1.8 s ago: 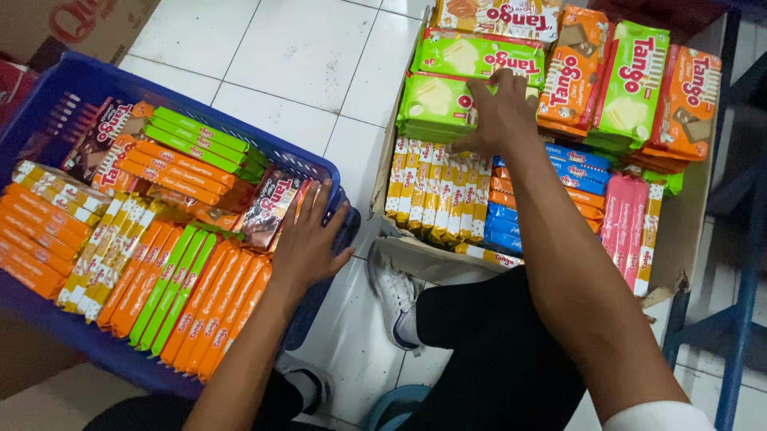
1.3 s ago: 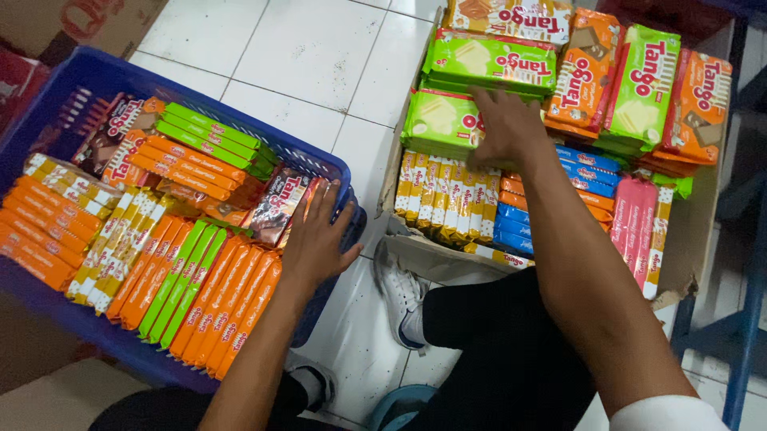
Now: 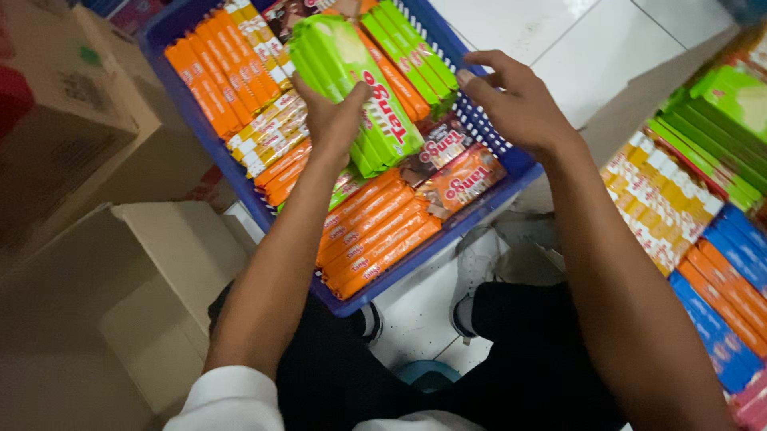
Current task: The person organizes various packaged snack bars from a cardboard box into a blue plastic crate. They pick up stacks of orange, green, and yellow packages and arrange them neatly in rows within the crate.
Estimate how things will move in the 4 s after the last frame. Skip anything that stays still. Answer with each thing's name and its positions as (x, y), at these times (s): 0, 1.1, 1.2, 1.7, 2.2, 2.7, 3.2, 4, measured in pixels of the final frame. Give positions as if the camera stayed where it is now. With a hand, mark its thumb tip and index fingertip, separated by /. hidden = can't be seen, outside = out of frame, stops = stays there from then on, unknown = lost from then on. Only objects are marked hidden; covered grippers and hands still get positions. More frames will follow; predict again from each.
stack of green Tango wafer packs: (354, 96) outside outside outside outside outside outside outside
left hand: (366, 86)/(291, 73) outside outside outside outside outside outside outside
right hand: (464, 77)/(463, 61) (417, 85)/(425, 38) stops

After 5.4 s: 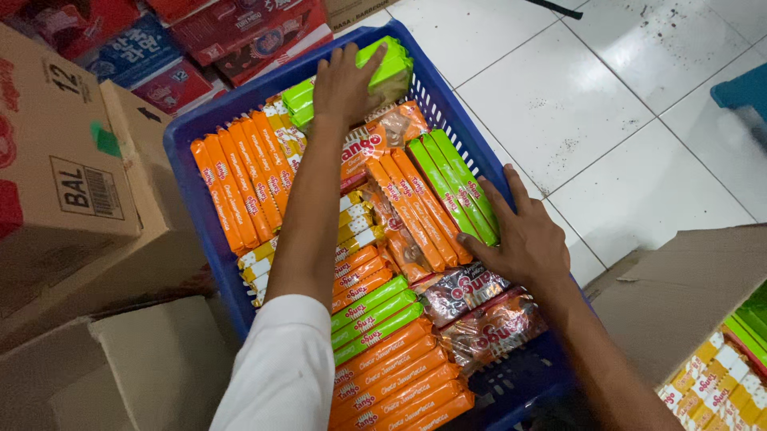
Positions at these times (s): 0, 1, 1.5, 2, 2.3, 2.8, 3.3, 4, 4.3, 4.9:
stack of green Tango wafer packs: hidden outside outside outside outside outside (675, 323) (390, 80) (378, 91) (379, 107)
left hand: (383, 94)/(383, 44) (568, 270)/(588, 216) (670, 366)/(654, 331) (675, 379)/(676, 355) (678, 378)/(671, 354) (690, 376)/(679, 356) (735, 371)/(579, 204) (397, 120)/(376, 42) (378, 134)/(369, 59) (378, 139)/(383, 92)
right hand: (461, 237)/(481, 180) (547, 281)/(547, 256) outside outside outside outside (612, 355)/(716, 255) (502, 258)/(521, 208) stops

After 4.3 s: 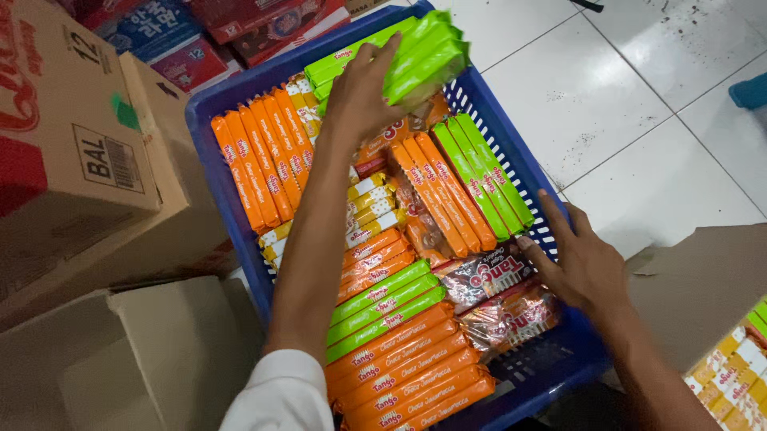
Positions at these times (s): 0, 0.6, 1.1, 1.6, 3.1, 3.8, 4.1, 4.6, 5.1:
stack of green Tango wafer packs: (405, 68) (403, 86) (401, 85) (390, 108) stops
stack of yellow-and-white Tango wafer packs: outside outside outside outside outside outside outside outside (446, 215)
left hand: (401, 113)/(397, 35) (398, 119)/(408, 71) (401, 124)/(401, 61) (466, 174)/(427, 144) (689, 336)/(666, 293) (686, 335)/(656, 298) (683, 332)/(656, 301) (733, 282)/(710, 270) (461, 221)/(422, 202)
right hand: (523, 242)/(542, 191) (520, 241)/(544, 190) (523, 241)/(546, 188) (534, 254)/(551, 201) outside outside outside outside (636, 263)/(630, 222)

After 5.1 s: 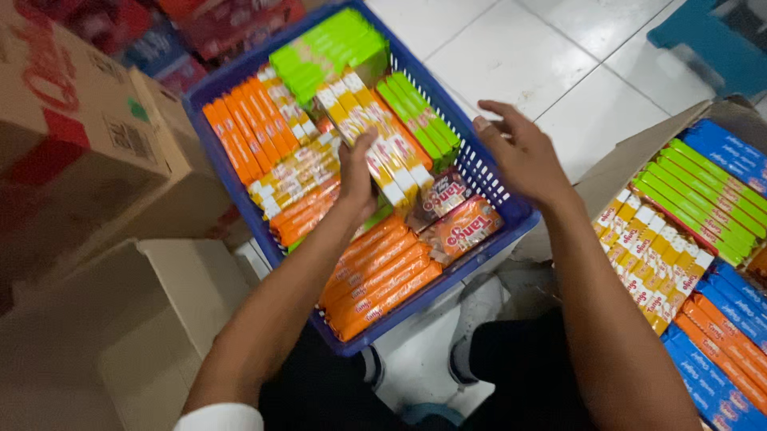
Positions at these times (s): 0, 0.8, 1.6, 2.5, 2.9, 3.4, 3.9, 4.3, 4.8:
stack of yellow-and-white Tango wafer packs: (375, 140) (450, 196) (454, 199) (446, 201) (445, 205) (442, 191) (463, 164) (441, 149) (449, 187)
left hand: (372, 128)/(357, 135) (454, 185)/(430, 161) (485, 203)/(433, 141) (478, 208)/(460, 135) (481, 212)/(464, 141) (476, 201)/(462, 122) (505, 192)/(485, 105) (461, 173)/(421, 127) (448, 188)/(421, 173)
right hand: (476, 121)/(480, 103) (486, 127)/(485, 118) (491, 121)/(496, 107) (498, 127)/(503, 109) (488, 127)/(493, 108) (498, 113)/(505, 93) (581, 83)/(577, 85) (578, 84)/(580, 79) (559, 94)/(558, 79)

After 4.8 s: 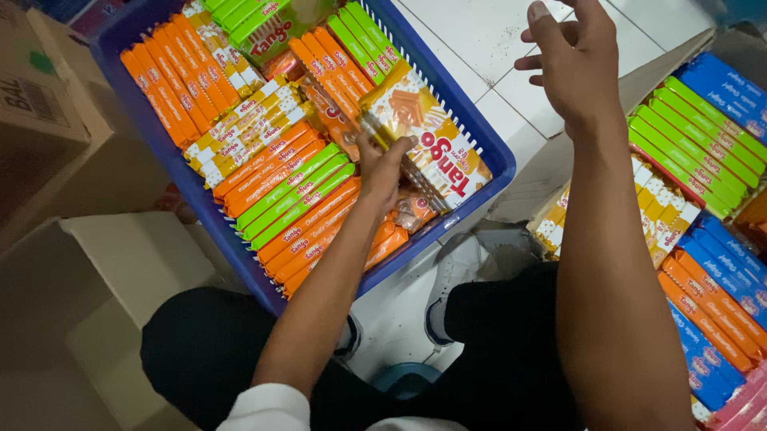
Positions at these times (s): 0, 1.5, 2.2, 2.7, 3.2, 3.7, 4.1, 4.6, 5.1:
stack of yellow-and-white Tango wafer packs: (424, 138) (457, 144) (369, 92) (312, 93) (321, 69) (296, 77) (199, 93) (196, 78) (144, 30)
left hand: (411, 141)/(383, 123) (464, 160)/(460, 86) (384, 66)/(299, 20) (311, 51)/(238, 3) (329, 30)/(249, 11) (286, 34)/(215, 9) (165, 58)/(130, 24) (243, 108)/(171, 43) (187, 83)/outside
right hand: (539, 10)/outside (524, 32)/(519, 33) (527, 19)/(535, 10) (365, 108)/(372, 85) (349, 102)/(360, 72) (362, 74)/(369, 65) (350, 93)/(356, 73) (281, 113)/(283, 93) (274, 113)/(273, 93)

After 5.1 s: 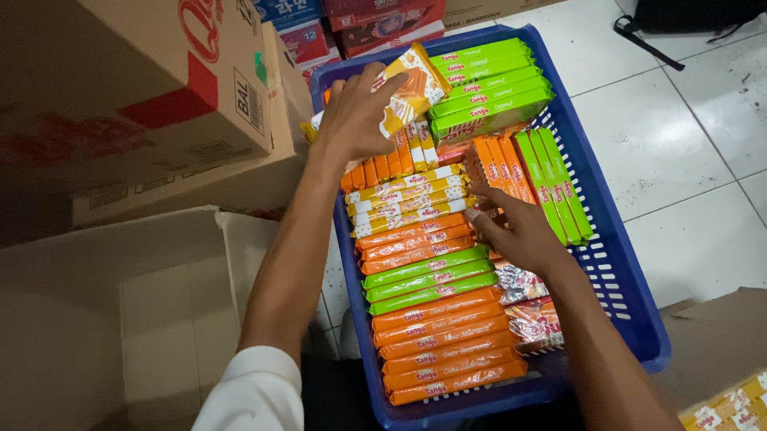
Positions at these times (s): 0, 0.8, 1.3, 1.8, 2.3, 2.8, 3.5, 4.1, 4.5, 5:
stack of yellow-and-white Tango wafer packs: (383, 98) (439, 69) (513, 49) (534, 68) (530, 53) (500, 82) (411, 307) (389, 327) stops
left hand: (390, 148)/(406, 74) (456, 86)/(412, 26) (557, 47)/(487, 17) (552, 63)/(502, 23) (446, 137)/(451, 93) (441, 131)/(421, 81) (369, 264)/(359, 253) (386, 322)/(350, 280) (442, 355)/(450, 319) (651, 402)/(693, 370)
right hand: (470, 215)/(467, 193) (473, 209)/(469, 189) (488, 211)/(480, 191) (488, 200)/(486, 180) (511, 108)/(553, 64) (509, 120)/(526, 63) (406, 351)/(433, 283) (399, 386)/(420, 318) (486, 423)/(494, 375) outside

